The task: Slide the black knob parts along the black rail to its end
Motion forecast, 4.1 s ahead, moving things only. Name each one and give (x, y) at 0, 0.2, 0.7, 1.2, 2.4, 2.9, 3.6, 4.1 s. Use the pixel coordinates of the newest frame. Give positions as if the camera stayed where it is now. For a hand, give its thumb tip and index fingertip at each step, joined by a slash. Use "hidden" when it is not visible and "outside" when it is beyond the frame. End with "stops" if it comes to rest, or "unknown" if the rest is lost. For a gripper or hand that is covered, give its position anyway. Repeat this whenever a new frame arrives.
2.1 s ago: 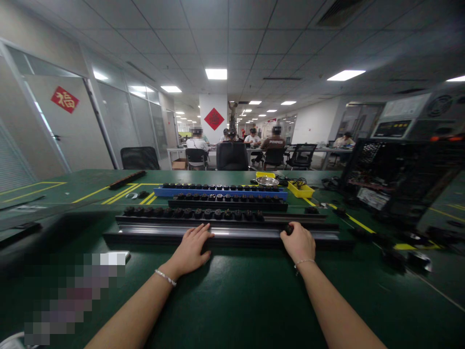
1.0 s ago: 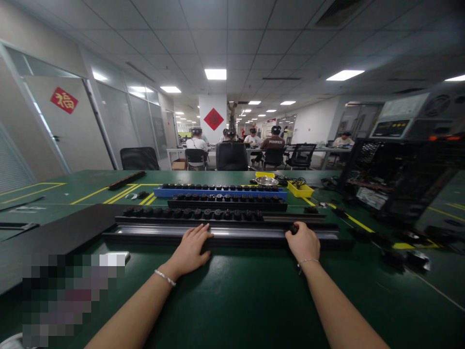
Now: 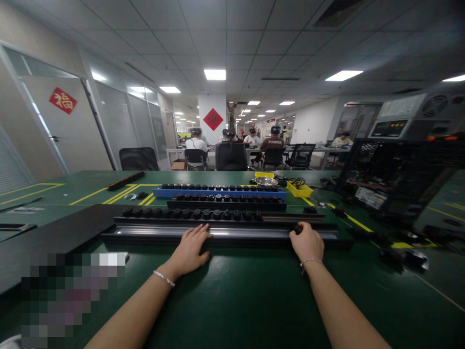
black knob part: (298, 229) (300, 229) (304, 229) (304, 228) (304, 228) (307, 229) stops
right hand: (295, 231)/(299, 226) (297, 231)/(300, 226) (300, 231)/(305, 226) (301, 231)/(305, 226) (301, 230)/(306, 226) (303, 231)/(308, 226) stops

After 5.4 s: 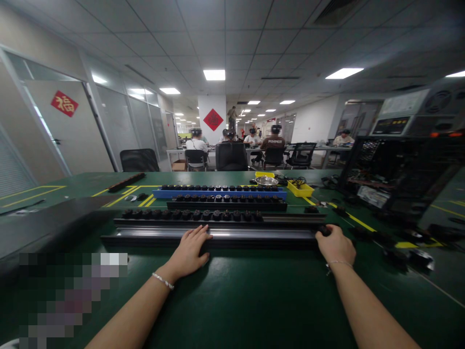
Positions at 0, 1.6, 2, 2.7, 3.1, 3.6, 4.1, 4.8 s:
black knob part: (325, 230) hidden (334, 231) (338, 230) (341, 231) (343, 231) (348, 231) (352, 231)

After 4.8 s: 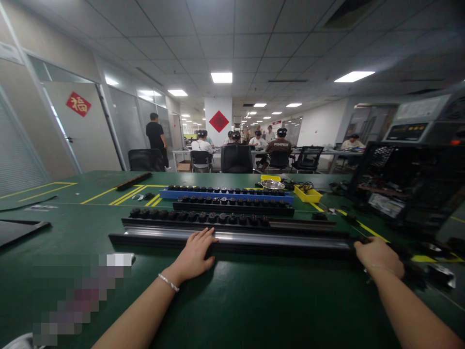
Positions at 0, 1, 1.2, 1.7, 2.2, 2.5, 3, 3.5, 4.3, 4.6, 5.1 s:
black knob part: (364, 240) (371, 242) (382, 248) hidden hidden hidden hidden hidden hidden hidden hidden
long black rail with silver channel: (233, 239) (233, 239) (233, 239) (233, 239) (233, 239) (234, 242) (229, 224) (235, 201) (234, 213) (234, 221) (234, 224)
long black rail with row of knobs: (228, 223) (228, 223) (228, 223) (228, 223) (228, 223) (228, 223) (235, 234) (233, 223) (233, 238) (233, 240) (234, 244)
left hand: (210, 259)/(218, 241) (209, 258)/(217, 241) (209, 259)/(217, 243) (207, 252)/(216, 243) (207, 251)/(212, 243) (204, 249)/(208, 244) (204, 225)/(209, 225) (211, 203)/(214, 200) (209, 212)/(212, 210) (210, 221)/(213, 219) (212, 222)/(213, 223)
right hand: (356, 239)/(364, 241) (359, 239)/(373, 245) (367, 243)/(381, 248) unknown

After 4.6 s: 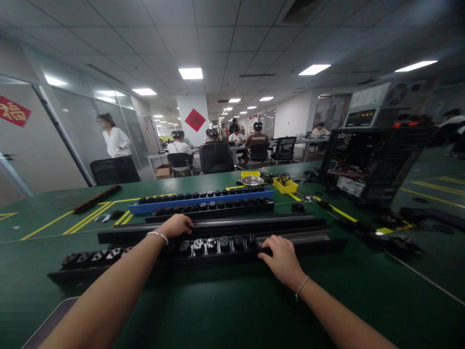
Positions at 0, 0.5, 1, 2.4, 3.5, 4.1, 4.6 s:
long black rail with row of knobs: (211, 253) (212, 258) (205, 262) stops
black knob part: (251, 241) (251, 241) (251, 241) (253, 238) (262, 236) (264, 235) (267, 234)
left hand: (188, 233)/(192, 229) (190, 234)/(193, 234) (237, 292)/(243, 263) (232, 286)/(240, 260) (234, 284)/(240, 257) stops
right hand: (261, 252)/(264, 252) (263, 258)/(265, 258) (256, 257)/(256, 256) (246, 241)/(249, 233) (256, 240)/(258, 236) (258, 239)/(261, 236) (262, 239)/(264, 235)

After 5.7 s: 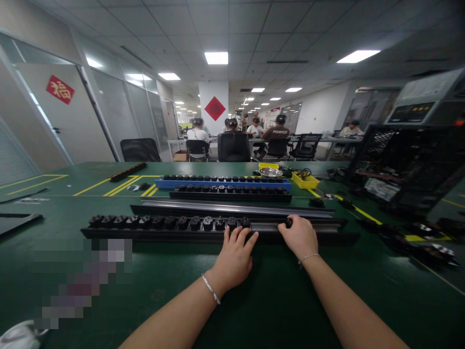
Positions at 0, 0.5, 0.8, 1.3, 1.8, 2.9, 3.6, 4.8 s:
black knob part: (288, 222) (292, 222) (295, 222) (298, 222) (305, 222) (321, 226) (334, 227) (353, 228)
left hand: (249, 256)/(259, 234) (250, 258)/(261, 235) (249, 258)/(260, 235) (249, 258)/(260, 235) (248, 259)/(261, 235) (242, 255)/(255, 234) (242, 251)/(249, 232) (242, 250)/(249, 232)
right hand: (284, 224)/(286, 221) (286, 224)/(289, 220) (290, 224)/(292, 221) (293, 224)/(296, 221) (299, 224)/(306, 222) (313, 226)/(319, 223) (325, 225)/(332, 223) (343, 226)/(349, 227)

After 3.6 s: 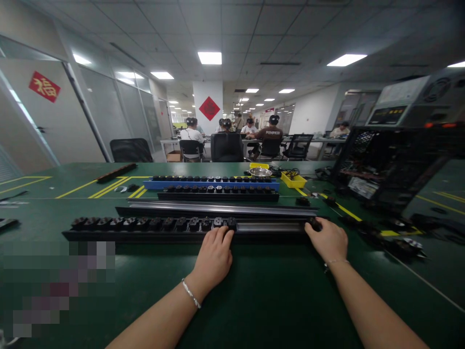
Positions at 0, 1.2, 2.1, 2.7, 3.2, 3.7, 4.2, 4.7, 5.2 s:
black knob part: (315, 224) (333, 225) (342, 224) (341, 226) (339, 217) hidden hidden hidden hidden
right hand: (307, 223)/(314, 221) (324, 223)/(330, 224) (330, 222)/(338, 223) (331, 223)/(339, 224) (332, 213)/(343, 217) unknown

